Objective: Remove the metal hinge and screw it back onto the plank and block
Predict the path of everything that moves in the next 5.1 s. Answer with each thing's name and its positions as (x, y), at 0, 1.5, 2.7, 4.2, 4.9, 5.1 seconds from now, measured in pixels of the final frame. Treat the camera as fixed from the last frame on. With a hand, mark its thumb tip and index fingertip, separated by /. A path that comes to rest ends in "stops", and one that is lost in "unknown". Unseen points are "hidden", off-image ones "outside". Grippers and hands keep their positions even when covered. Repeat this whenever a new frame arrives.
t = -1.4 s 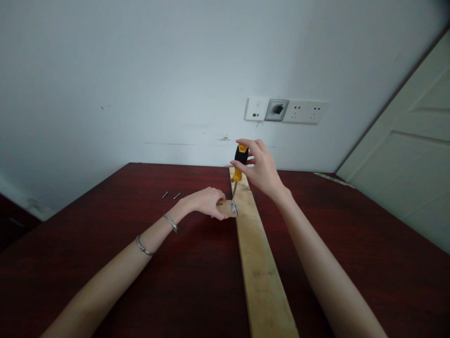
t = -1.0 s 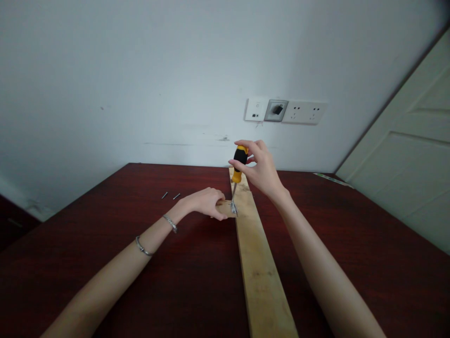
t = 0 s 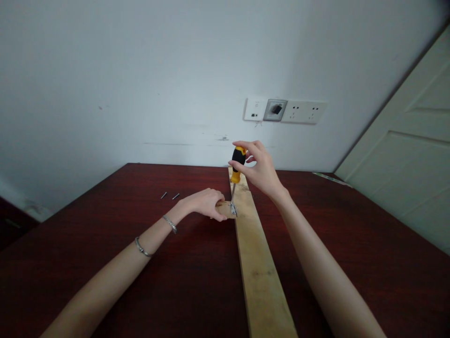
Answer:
small wooden block: (225, 210) (222, 208) (218, 198) (224, 202) stops
metal hinge: (233, 209) (230, 207) (226, 198) (232, 202) stops
left hand: (224, 219)/(220, 208) (221, 216)/(218, 206) (215, 207)/(219, 192) (221, 212)/(224, 197) stops
right hand: (233, 163)/(232, 146) (238, 162)/(236, 144) (244, 158)/(243, 141) (238, 159)/(239, 135) stops

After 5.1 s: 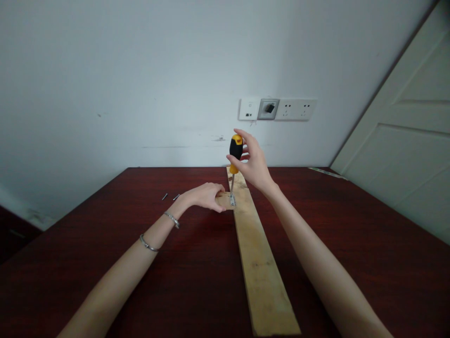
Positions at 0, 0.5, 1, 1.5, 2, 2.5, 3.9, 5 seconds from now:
yellow and black screwdriver: (235, 162) (236, 165) (238, 164) (238, 165) (239, 165) (236, 165) (236, 160) (252, 177)
metal hinge: (233, 200) (233, 202) (233, 201) (233, 200) (232, 200) (231, 200) (230, 199) (225, 194)
right hand: (230, 157)/(234, 132) (234, 158)/(233, 137) (236, 157)/(234, 135) (236, 159)/(235, 134) (237, 159)/(237, 132) (233, 159)/(235, 132) (234, 156)/(239, 130) (236, 176)/(233, 169)

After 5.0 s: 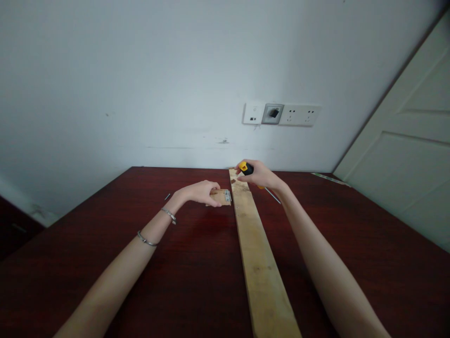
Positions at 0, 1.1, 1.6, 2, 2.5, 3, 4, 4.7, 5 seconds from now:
yellow and black screwdriver: (256, 180) (237, 184) (237, 185) (236, 185) (249, 179) (249, 180) (249, 179) (245, 181) (251, 179)
small wooden block: (221, 197) (223, 197) (223, 197) (223, 200) (226, 205) (230, 206) (228, 209) stops
metal hinge: (228, 196) (230, 197) (231, 197) (231, 199) (234, 204) (238, 204) stops
silver screw: hidden hidden hidden hidden hidden hidden hidden (229, 181) (212, 171)
left hand: (219, 206)/(219, 195) (222, 206)/(223, 194) (223, 206)/(224, 195) (222, 208)/(224, 198) (227, 214)/(224, 205) (231, 216)/(231, 205) (229, 214)/(230, 202) (229, 185)/(229, 183) (212, 172)/(211, 172)
right hand: (239, 178)/(237, 171) (230, 192)/(230, 187) (232, 191)/(230, 186) (230, 191)/(229, 186) (236, 181)/(235, 177) (237, 180)/(236, 176) (236, 180)/(235, 176) (230, 184)/(230, 178) (232, 176)/(233, 169)

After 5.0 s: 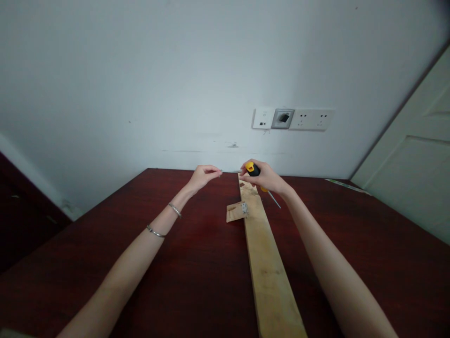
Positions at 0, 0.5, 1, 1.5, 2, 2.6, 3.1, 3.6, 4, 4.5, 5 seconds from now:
yellow and black screwdriver: (260, 182) (267, 181) (270, 180) (273, 173) (262, 165) (258, 167) (252, 168) stops
silver screw: (222, 173) (173, 195) stops
left hand: (222, 174)/(221, 174) (177, 194)/(174, 195) (174, 196)/(171, 197) (192, 188)/(190, 184) (242, 224)/(242, 199) (240, 220)/(243, 201) (238, 218)/(240, 202) (239, 219)/(241, 203) (240, 219)/(241, 202) (240, 217)/(240, 202) (240, 215)/(238, 201)
right hand: (241, 178)/(242, 172) (246, 174)/(249, 169) (249, 173)/(252, 168) (259, 160)/(263, 155) (260, 155)/(270, 131) (253, 159)/(259, 135) (246, 162)/(251, 137) (245, 163)/(249, 138) stops

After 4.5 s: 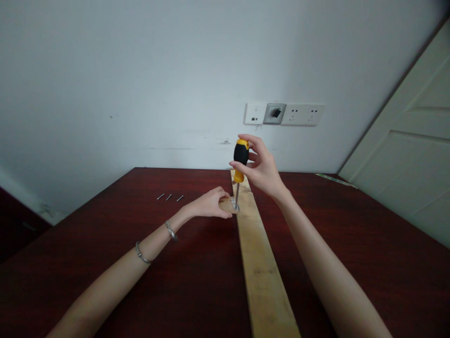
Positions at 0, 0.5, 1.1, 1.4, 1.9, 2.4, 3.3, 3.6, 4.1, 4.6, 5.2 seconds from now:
yellow and black screwdriver: (240, 169) (241, 169) (244, 168) (245, 170) (239, 170) (246, 164) (253, 203) (250, 207) stops
small wooden block: (228, 206) (227, 203) (227, 203) (228, 204) (228, 206) (226, 206) (220, 197) (220, 197) (217, 194) (217, 192) (216, 187)
metal hinge: (236, 205) (234, 202) (235, 202) (235, 203) (234, 205) (233, 205) (228, 196) (228, 197) (225, 193) (225, 191) (224, 185)
left hand: (232, 217)/(232, 201) (232, 215)/(230, 200) (231, 215)/(231, 198) (231, 217)/(232, 199) (229, 218)/(231, 200) (229, 218)/(230, 200) (224, 208)/(225, 192) (224, 209)/(225, 193) (222, 205)/(221, 192) (223, 203)/(220, 190) (221, 196)/(219, 185)
right hand: (233, 164)/(236, 138) (233, 164)/(238, 137) (241, 164)/(242, 136) (237, 162)/(241, 140) (235, 163)/(237, 141) (247, 153)/(249, 129) (245, 187)/(245, 180) (242, 195)/(241, 184) (241, 191)/(244, 182) (242, 187)/(242, 187) (225, 197)/(226, 199)

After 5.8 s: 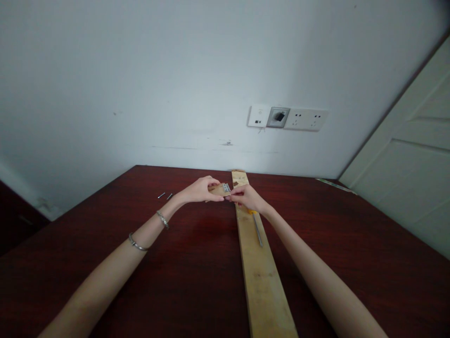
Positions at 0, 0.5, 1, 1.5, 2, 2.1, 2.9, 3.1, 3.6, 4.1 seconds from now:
small wooden block: (219, 191) (219, 190) (219, 192) (221, 198) (223, 202) stops
metal hinge: (226, 189) (226, 188) (226, 190) (228, 198) (232, 202) stops
left hand: (224, 200)/(221, 189) (223, 201)/(222, 189) (223, 203)/(222, 188) (223, 210)/(225, 194) (225, 216)/(227, 200) (225, 217)/(227, 199) (225, 216)/(231, 196) (224, 213)/(230, 195) stops
right hand: (226, 198)/(226, 202) (226, 198)/(226, 201) (230, 200)/(227, 193) (234, 206)/(227, 189) (230, 201)/(231, 196) (229, 200)/(231, 196) (232, 197)/(233, 193) unknown

